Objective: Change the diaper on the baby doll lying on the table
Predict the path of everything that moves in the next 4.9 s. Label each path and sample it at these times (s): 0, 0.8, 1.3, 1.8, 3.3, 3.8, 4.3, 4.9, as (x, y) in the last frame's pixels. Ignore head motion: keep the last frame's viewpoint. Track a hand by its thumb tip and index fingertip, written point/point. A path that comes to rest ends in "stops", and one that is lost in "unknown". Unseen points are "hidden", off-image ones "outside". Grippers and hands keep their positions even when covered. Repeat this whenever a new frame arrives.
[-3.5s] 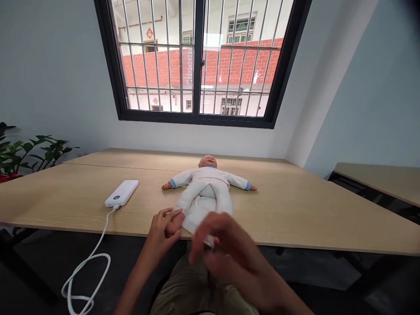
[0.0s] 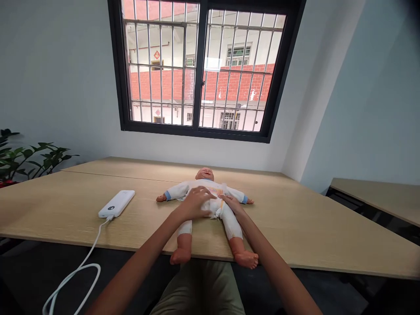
left hand: (210, 210)/(216, 201) (215, 189)/(214, 186) (206, 181)/(205, 178) (207, 183)/(206, 179) unknown
right hand: (218, 195)/(217, 199) (225, 196)/(224, 196) (214, 208)/(211, 204) (224, 194)/(224, 193) (219, 194)/(218, 192) unknown

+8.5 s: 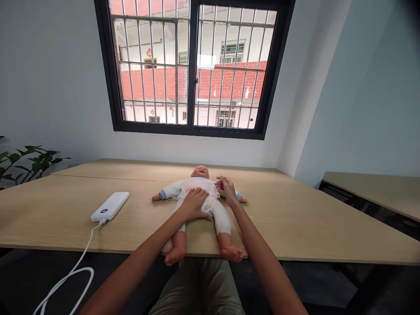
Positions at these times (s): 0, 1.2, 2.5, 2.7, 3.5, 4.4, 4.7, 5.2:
left hand: (212, 219)/(213, 196) (174, 198)/(175, 199) (180, 188)/(177, 180) (188, 190)/(182, 184) (197, 194)/(193, 189) (194, 193)/(197, 191) stops
right hand: (220, 175)/(218, 178) (220, 182)/(219, 186) (186, 196)/(186, 193) (186, 196)/(187, 191) (198, 190)/(198, 187) (205, 189)/(206, 185) stops

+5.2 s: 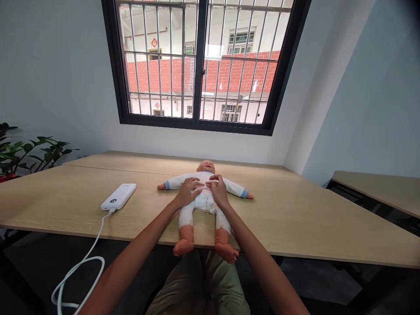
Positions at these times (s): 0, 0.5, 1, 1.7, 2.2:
left hand: (200, 189)/(204, 186) (201, 189)/(205, 189) (203, 190)/(207, 188) (195, 178)/(202, 180) (201, 189)/(205, 188)

